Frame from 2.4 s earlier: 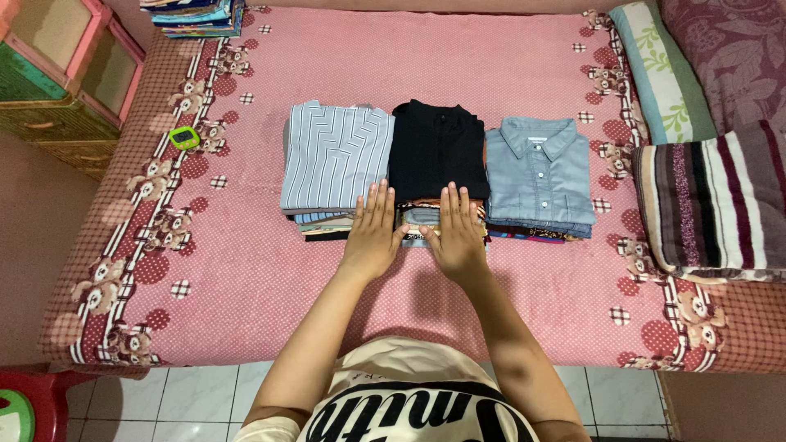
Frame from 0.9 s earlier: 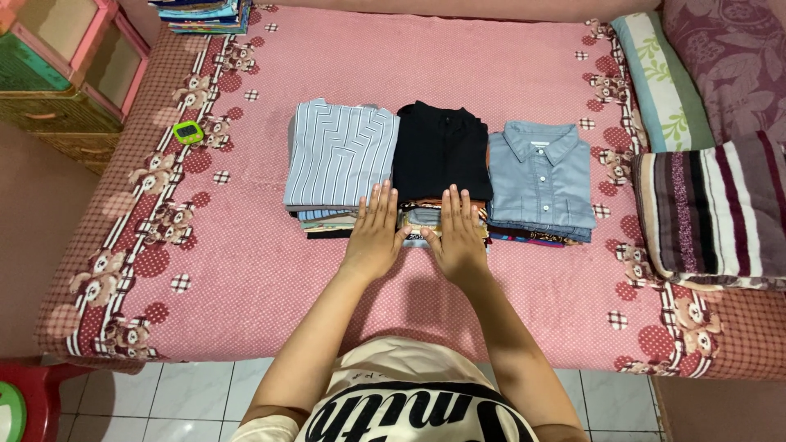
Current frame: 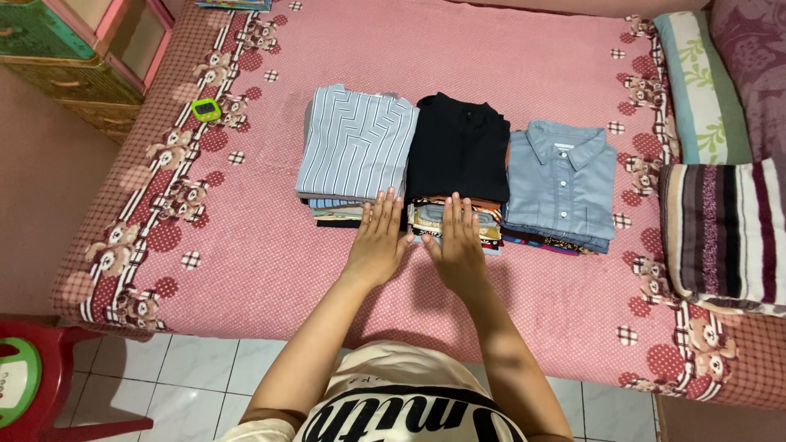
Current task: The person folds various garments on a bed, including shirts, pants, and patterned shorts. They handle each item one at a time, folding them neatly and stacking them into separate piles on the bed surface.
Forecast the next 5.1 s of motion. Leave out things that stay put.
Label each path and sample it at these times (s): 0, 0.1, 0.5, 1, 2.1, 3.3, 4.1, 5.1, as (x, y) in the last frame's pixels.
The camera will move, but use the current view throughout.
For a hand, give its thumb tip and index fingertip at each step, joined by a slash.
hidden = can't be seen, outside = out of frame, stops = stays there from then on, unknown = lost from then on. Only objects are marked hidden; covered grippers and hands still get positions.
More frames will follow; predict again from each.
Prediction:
white pinstriped V-neck shirt: (357, 145) (357, 145) (357, 145) (357, 145) (357, 145) (367, 145) (378, 151) (316, 200)
left hand: (413, 235)/(399, 198) (412, 236)/(398, 199) (405, 244)/(392, 210) (400, 259)/(384, 228) (359, 236)/(345, 201) (317, 196)/(315, 182) (327, 170)/(327, 174) (262, 227)/(278, 214)
right hand: (421, 236)/(447, 201) (421, 237)/(446, 202) (413, 248)/(434, 214) (404, 257)/(419, 226) (367, 239)/(388, 208) (394, 210)/(416, 199) (416, 193)/(434, 191) (336, 203)/(345, 190)

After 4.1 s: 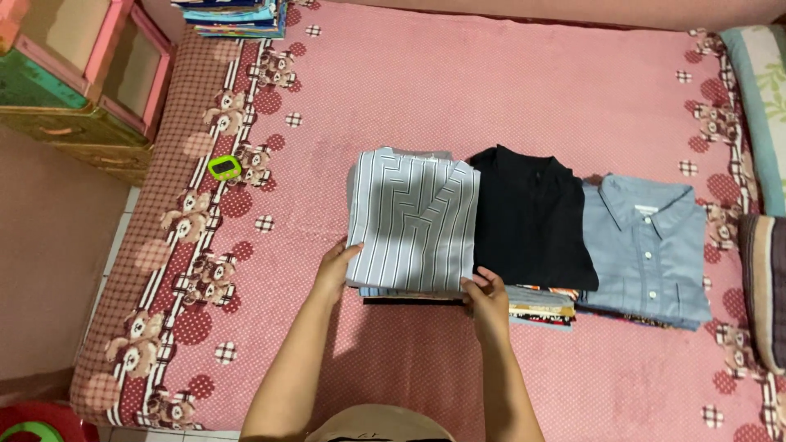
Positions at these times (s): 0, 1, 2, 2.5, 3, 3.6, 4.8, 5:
white pinstriped V-neck shirt: (413, 222) (345, 295) (254, 281) (254, 279) (237, 293) stops
gray collared shirt: hidden (405, 209) (405, 209) (405, 209) (405, 209) (405, 209) (384, 241) (384, 242)
left hand: (355, 247)/(353, 246) (285, 320)/(300, 297) (210, 343)/(212, 323) (216, 333)/(213, 332) (211, 328)/(206, 321) (319, 290)/(318, 285) (309, 267)/(316, 266) (329, 255)/(330, 256)
right hand: (463, 280)/(479, 271) (379, 318)/(386, 294) (303, 321)/(313, 308) (306, 328)/(310, 319) (307, 329)/(305, 317) (435, 310)/(432, 302) (442, 261)/(454, 253) (428, 253)/(443, 247)

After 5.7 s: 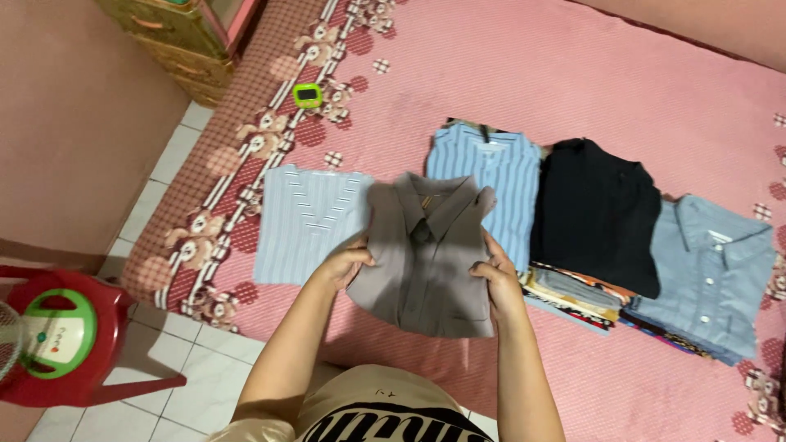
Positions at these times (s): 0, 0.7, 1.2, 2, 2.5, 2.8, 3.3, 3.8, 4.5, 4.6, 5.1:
gray collared shirt: (424, 255) (305, 226) (317, 225) (311, 229) (311, 226) (300, 217) (305, 218) (314, 225) (308, 232) (307, 233) (267, 215)
left hand: (369, 262)/(380, 228) (251, 265)/(250, 227) (267, 261)/(257, 250) (255, 192)/(258, 181) (255, 175)/(260, 178) (251, 171)/(252, 169) (259, 176)/(239, 170) (262, 253)/(256, 253) (266, 246)/(257, 244) (265, 247)/(258, 239) (217, 236)/(211, 228)
right hand: (478, 275)/(486, 237) (355, 246)/(361, 209) (367, 261)/(377, 249) (358, 192)/(361, 189) (356, 189)/(358, 186) (345, 167)/(347, 162) (353, 174)/(366, 165) (358, 250)/(374, 249) (338, 248)/(356, 237) (341, 250)/(354, 231) (316, 234)/(326, 216)

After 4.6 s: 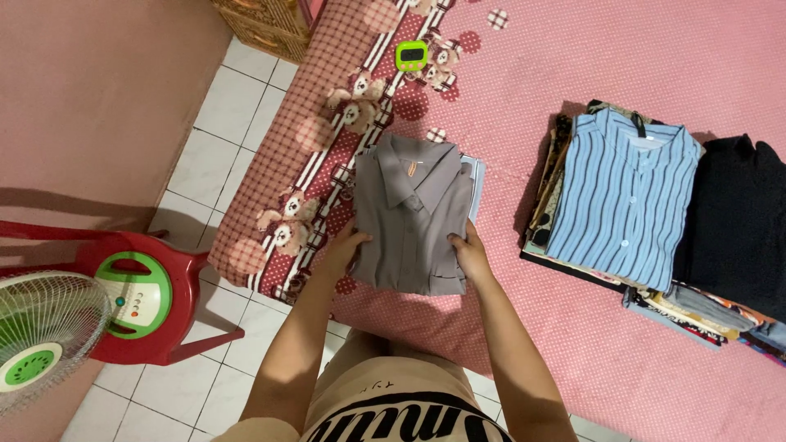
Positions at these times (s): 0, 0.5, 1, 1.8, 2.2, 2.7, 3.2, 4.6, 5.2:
gray collared shirt: (413, 217) (370, 195) (366, 190) (368, 196) (368, 194) (368, 188) (374, 191) (414, 197) (413, 213)
left hand: (379, 235)/(358, 219) (328, 221)/(310, 206) (320, 231)/(299, 216) (371, 254)/(355, 231) (360, 243)/(337, 224) (328, 199)/(308, 187) (342, 197)/(323, 175) (358, 247)/(350, 238) (390, 255)/(378, 235)
right hand: (451, 240)/(461, 217) (422, 218)/(430, 197) (449, 225)/(459, 229) (459, 237)/(471, 231) (461, 237)/(474, 226) (414, 204)/(428, 190) (415, 190)/(418, 186) (461, 257)/(471, 253) (510, 285)/(513, 274)

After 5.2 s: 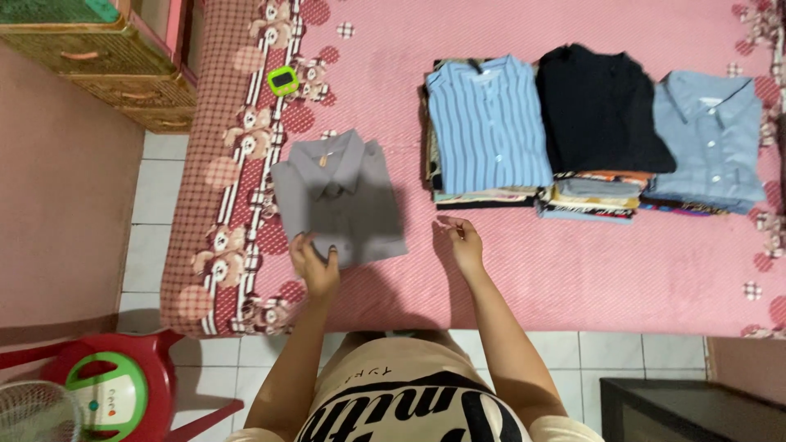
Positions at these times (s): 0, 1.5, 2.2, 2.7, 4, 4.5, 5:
blue striped button shirt: (489, 125) (483, 120) (444, 200) (349, 207) (336, 192) (338, 196) (338, 200)
left hand: (337, 249)/(317, 235) (457, 149)/(436, 137) (404, 223)/(388, 191) (318, 241)/(294, 207) (305, 252)/(299, 242) (312, 263)/(304, 254) (339, 250)/(331, 234)
right hand: (444, 229)/(444, 220) (519, 130)/(528, 118) (486, 197)/(481, 161) (397, 215)/(402, 176) (394, 231)/(400, 225) (396, 240)/(404, 232) (423, 244)/(421, 236)

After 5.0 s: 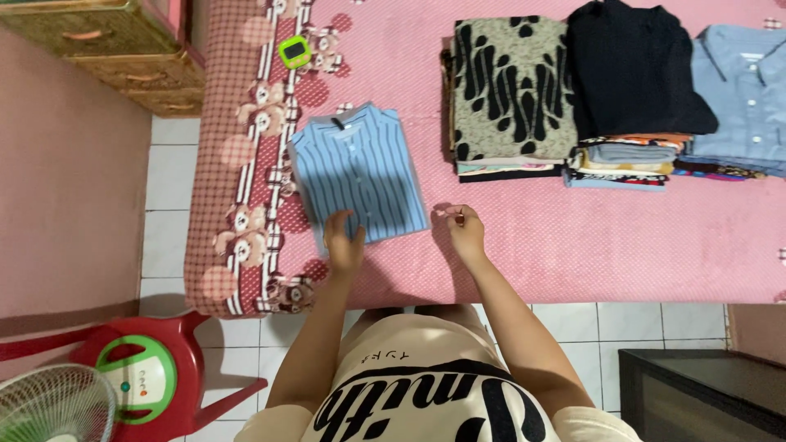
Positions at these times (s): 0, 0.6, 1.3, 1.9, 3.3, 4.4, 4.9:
black and beige batik garment: (512, 88) (512, 88) (514, 83) (513, 84) (515, 257) (518, 234) (516, 229)
left hand: (361, 228)/(353, 211) (456, 202)/(444, 186) (469, 133)/(458, 138) (459, 107)/(446, 119) (460, 265)/(444, 234) (477, 266)/(456, 241) (495, 147)/(457, 142)
right hand: (448, 221)/(447, 213) (543, 185)/(545, 176) (563, 122)/(553, 132) (554, 85)/(559, 91) (558, 255)/(562, 223) (564, 255)/(568, 238) (569, 151)/(571, 160)

